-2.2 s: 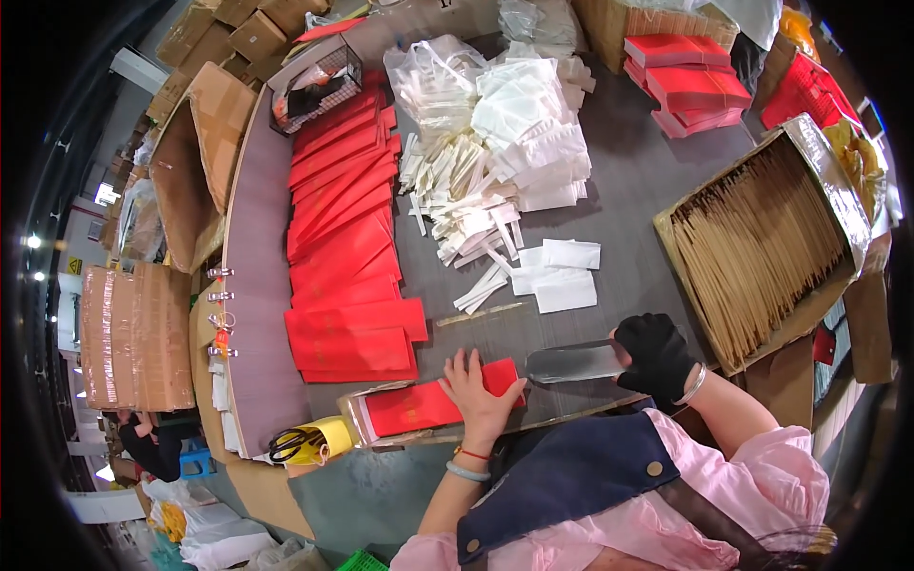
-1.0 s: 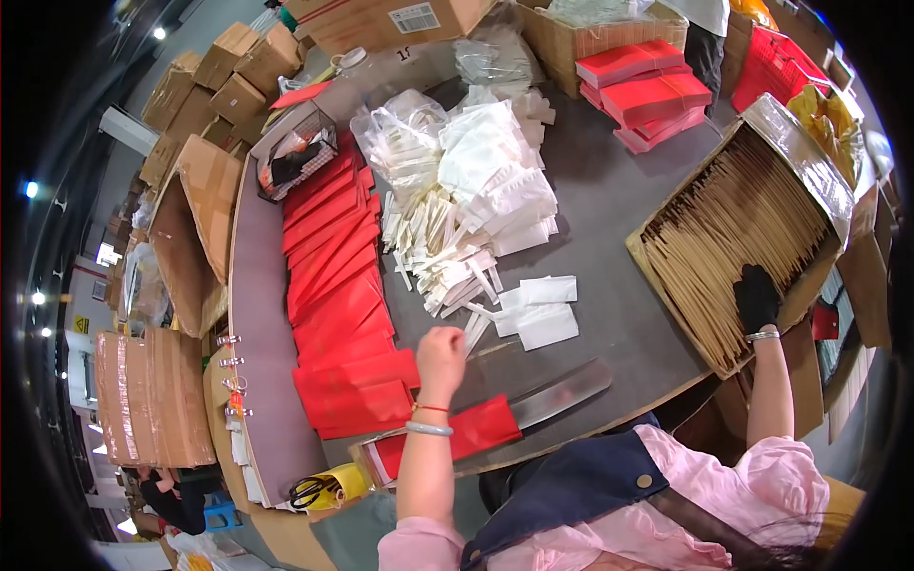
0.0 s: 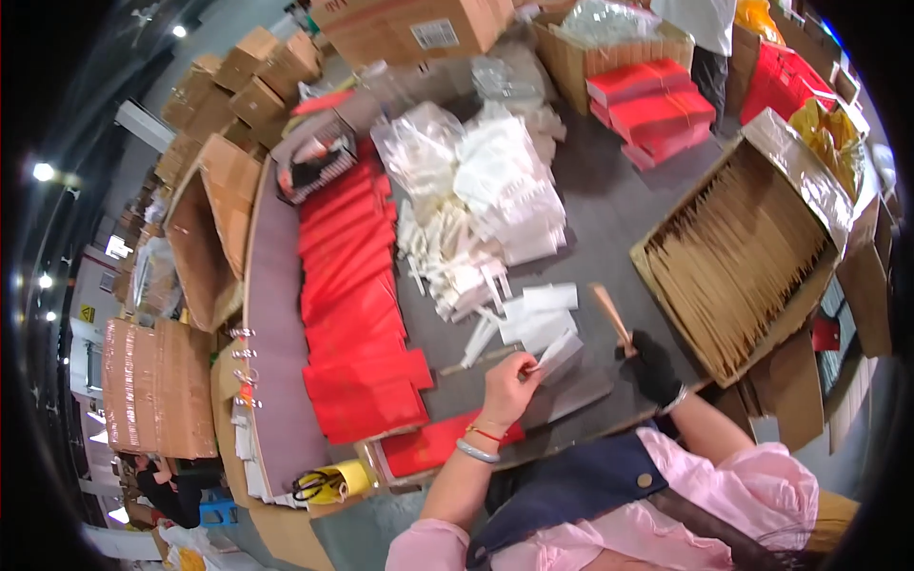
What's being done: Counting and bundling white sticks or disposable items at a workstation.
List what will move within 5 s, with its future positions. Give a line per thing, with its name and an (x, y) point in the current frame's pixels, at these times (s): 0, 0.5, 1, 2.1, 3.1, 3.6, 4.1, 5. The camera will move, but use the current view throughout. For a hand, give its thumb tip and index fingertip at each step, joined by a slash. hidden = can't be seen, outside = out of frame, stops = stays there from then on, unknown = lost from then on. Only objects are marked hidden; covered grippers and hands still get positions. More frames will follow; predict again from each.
long metal scoop: (560, 401) (560, 401) (588, 380) (567, 398) (566, 398) (566, 398) (566, 398) (586, 387)
red paper sleeve: (446, 441) (452, 442) (464, 433) (368, 410) (368, 410) (368, 410) (368, 410) hidden
red paper sleeve: hidden hidden hidden (450, 441) (447, 443) (447, 443) (456, 439) (369, 410)
pair of wooden chopsticks: (613, 317) (571, 400) hidden hidden hidden hidden hidden hidden
pair of wooden chopsticks: hidden hidden hidden hidden hidden (607, 342) (575, 390) hidden
white napkin packet: (558, 353) (555, 406) hidden hidden hidden hidden hidden hidden
white napkin packet: (547, 328) (547, 328) (547, 328) (547, 328) (551, 334) (559, 403) (563, 401) hidden
left hand: (542, 372)/(536, 367) (532, 439)/(518, 406) (543, 424)/(545, 388) (523, 419)/(479, 394) (533, 354)/(524, 341) (541, 420)/(532, 403) (540, 435)/(527, 397) (517, 421)/(472, 392)
right hand: (625, 353)/(623, 346) (615, 388)/(605, 382) (556, 420)/(551, 389) (548, 437)/(541, 399) (739, 298)/(746, 285) (663, 347)/(657, 330) (599, 382)/(600, 378) (590, 408)/(588, 370)

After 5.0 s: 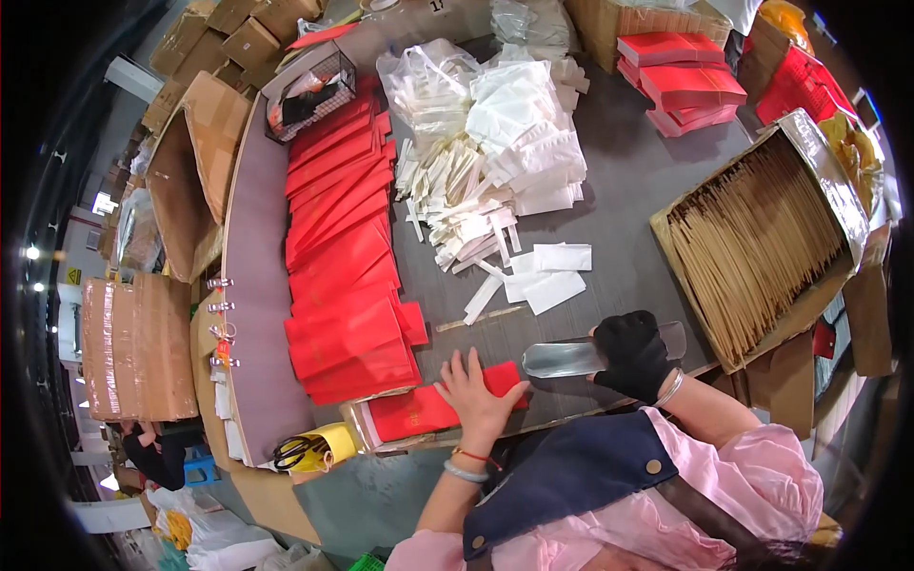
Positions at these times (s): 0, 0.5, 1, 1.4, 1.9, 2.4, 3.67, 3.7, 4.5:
long metal scoop: (593, 354) (566, 360) (562, 365) (562, 365) (562, 365) (562, 365) (592, 347) (595, 350) (592, 359)
red paper sleeve: (443, 404) (443, 400) (456, 402) (456, 402) (456, 402) (456, 402) (455, 399) (456, 400) (357, 376)
left hand: (514, 383)/(468, 349) (516, 379)/(468, 344) (471, 309)/(466, 310) (471, 311)/(465, 311) (467, 312)/(458, 305) (533, 307)/(523, 294) (533, 387)/(543, 362) (529, 388)/(538, 369) (519, 382)/(470, 351)
right hand: (594, 377)/(596, 336) (541, 401)/(536, 360) (746, 277)/(756, 260) (751, 277)/(756, 267) (763, 267)/(768, 260) (686, 307)/(681, 300) (566, 379)/(565, 341) (569, 381)/(567, 342) (591, 387)/(591, 342)

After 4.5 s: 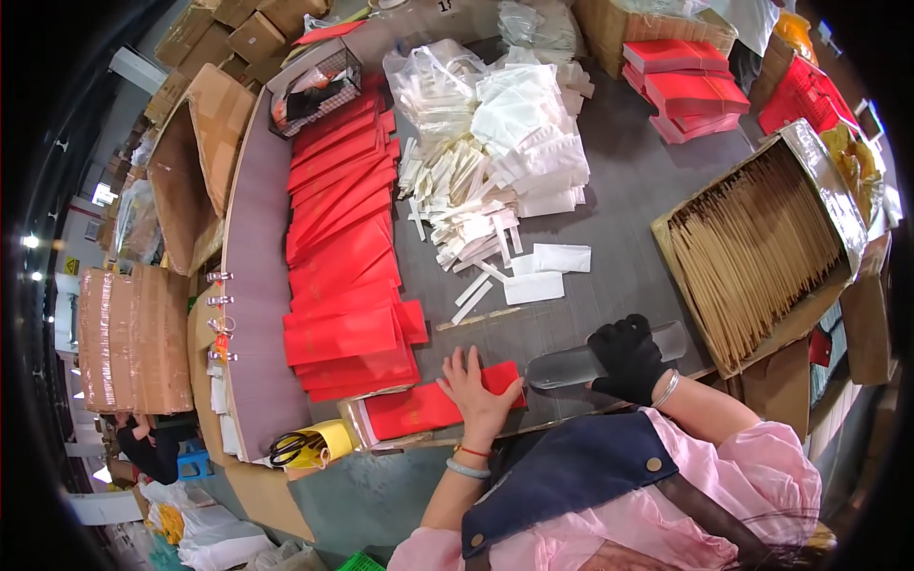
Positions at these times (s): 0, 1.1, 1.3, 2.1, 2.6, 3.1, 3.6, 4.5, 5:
long metal scoop: (594, 361) (566, 366) (566, 366) (566, 366) (566, 366) (590, 349) (591, 351) (566, 371) (566, 371)
red paper sleeve: (440, 403) (443, 400) (443, 400) (442, 401) (447, 402) (454, 399) (359, 364) hidden hidden
pair of wooden chopsticks: hidden hidden hidden (688, 283) (559, 370) hidden hidden hidden hidden
white napkin packet: (534, 287) (536, 287) (540, 299) (550, 371) (550, 371) hidden hidden hidden hidden
white napkin packet: (563, 258) (563, 258) (563, 258) (563, 258) (563, 258) (563, 258) (563, 258) (556, 262) (572, 300)
white napkin packet: hidden hidden (533, 271) (533, 271) (533, 271) (533, 271) (533, 271) (533, 279) (565, 308)
thin white toothpick packet: hidden hidden hidden (474, 288) (474, 288) (474, 288) (474, 288) (471, 261) hidden
left hand: (520, 382)/(473, 350) (519, 298)/(513, 280) (527, 316)/(518, 305) (522, 405)/(513, 366) (531, 403)/(521, 364) (538, 389)/(544, 358) (500, 379)/(462, 344) (491, 291)/(482, 269) (505, 290)/(502, 287)
right hand: (592, 389)/(593, 345) (747, 294)/(752, 281) (747, 294)/(751, 285) (671, 313)/(665, 307) (602, 362)/(594, 354) (561, 385)/(560, 347) (597, 374)/(601, 329) (564, 291)/(560, 263) (748, 288)/(761, 275)

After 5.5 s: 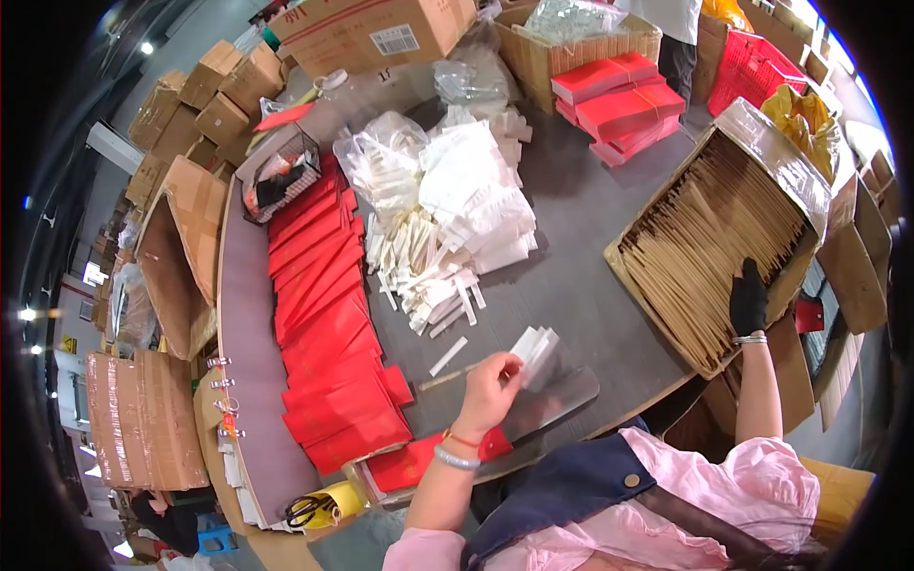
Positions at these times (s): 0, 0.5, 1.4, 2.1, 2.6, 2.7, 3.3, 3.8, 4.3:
long metal scoop: (548, 404) (548, 404) (567, 384) (547, 406) (547, 406) (547, 406) (547, 406) (572, 386) (568, 384)
red paper sleeve: (433, 457) (438, 456) (352, 433) hidden hidden hidden hidden hidden hidden
red paper sleeve: hidden hidden (435, 455) (435, 455) (435, 455) (435, 455) (439, 454) (435, 451) (337, 399)
white napkin packet: (538, 357) (536, 416) hidden hidden hidden hidden hidden hidden hidden
white napkin packet: (523, 347) (523, 347) (523, 347) (523, 347) (519, 352) (525, 355) (539, 414) hidden hidden
left hand: (524, 377)/(522, 367) (527, 441)/(507, 407) (473, 426)/(435, 400) (445, 372)/(431, 362) (512, 372)/(500, 367) (519, 376)/(507, 369) (524, 441)/(506, 405) (507, 435)/(512, 418) (504, 428)/(454, 404)
right hand: (732, 278)/(738, 266) (585, 393)/(576, 389) (571, 406)/(571, 364) (582, 366)/(576, 333) (718, 279)/(723, 265) (725, 273)/(731, 260) (574, 395)/(569, 385) (558, 421)/(549, 381) (568, 409)/(569, 365)

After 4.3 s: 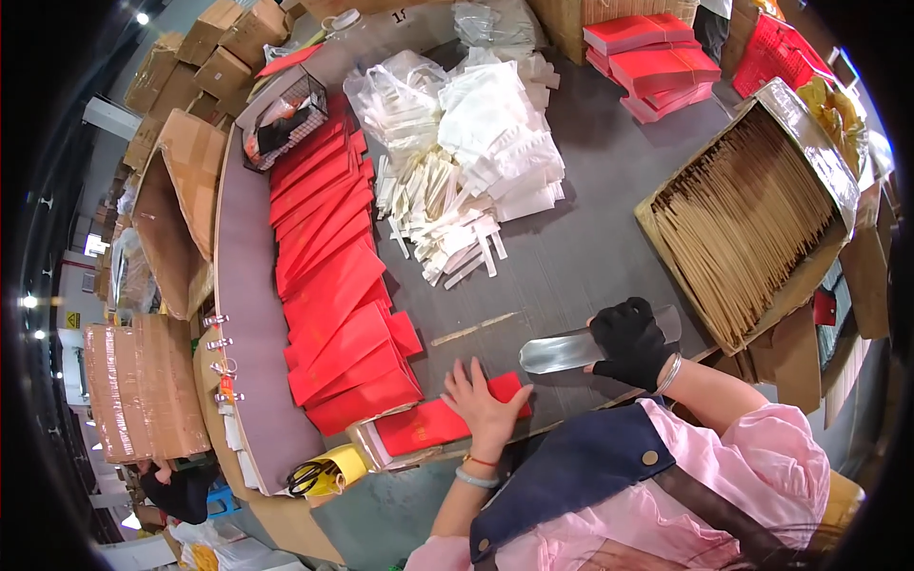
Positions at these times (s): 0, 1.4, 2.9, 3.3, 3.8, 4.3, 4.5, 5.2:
long metal scoop: (591, 345) (566, 363) (566, 363) (591, 338) (593, 343) (570, 362) stops
red paper sleeve: (448, 415) (462, 411) (454, 413) (460, 406) (355, 368) hidden hidden hidden
white napkin packet: hidden (564, 303) (564, 303) (564, 358) hidden hidden hidden hidden
bunch of white napkin packets: (526, 188) (530, 269) stops
left hand: (521, 388)/(471, 359) (463, 298)/(456, 295) (543, 401)/(526, 359) (539, 391)/(548, 359) (498, 383)/(461, 357) (514, 379)/(467, 348) (476, 313)/(462, 297) (522, 322)/(512, 314)
right hand: (590, 372)/(594, 325) (580, 276)/(585, 251) (591, 346)/(588, 340) (572, 373)/(562, 339) (595, 371)/(597, 325) (543, 405)/(537, 363) (579, 345)/(575, 307) (742, 251)/(746, 247)

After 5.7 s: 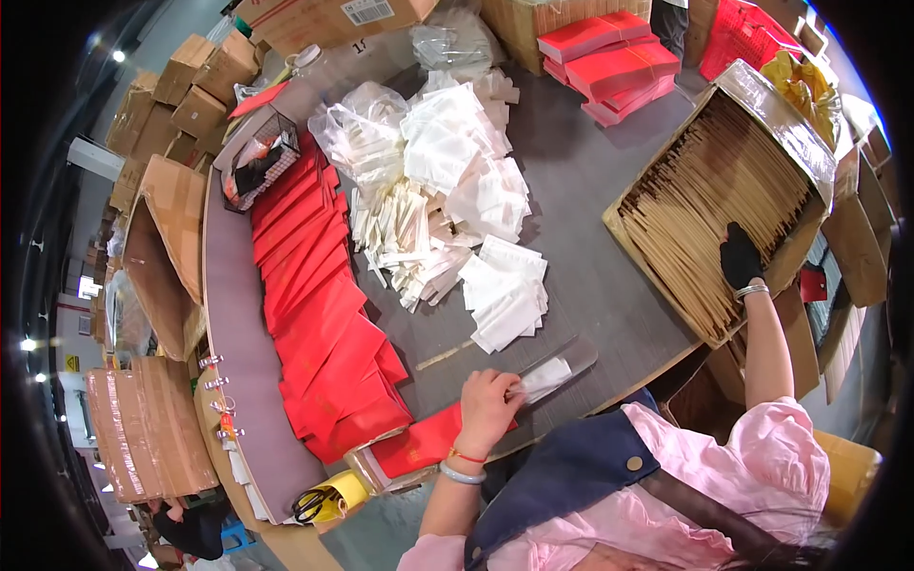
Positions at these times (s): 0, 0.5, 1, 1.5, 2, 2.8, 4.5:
long metal scoop: (551, 375) (551, 375) (551, 375) (551, 348) (568, 362) (548, 378) (548, 378)
red paper sleeve: (436, 438) (434, 439) (440, 432) (411, 415) (344, 382) hidden hidden
red paper sleeve: hidden hidden hidden hidden (440, 435) (459, 425) (444, 435)
pair of wooden chopsticks: hidden (696, 219) (548, 354) hidden hidden hidden hidden
left hand: (523, 396)/(518, 380) (511, 417)/(493, 389) (525, 408)/(503, 374) (465, 401)/(471, 390) (510, 401)/(455, 381) (437, 329)/(433, 329) (528, 411)/(502, 375)
right hand: (720, 242)/(723, 238) (705, 252)/(700, 241) (580, 342)/(578, 331) (569, 367)/(565, 324) (584, 382)/(580, 337) (695, 250)/(710, 230) (578, 356)/(576, 348)

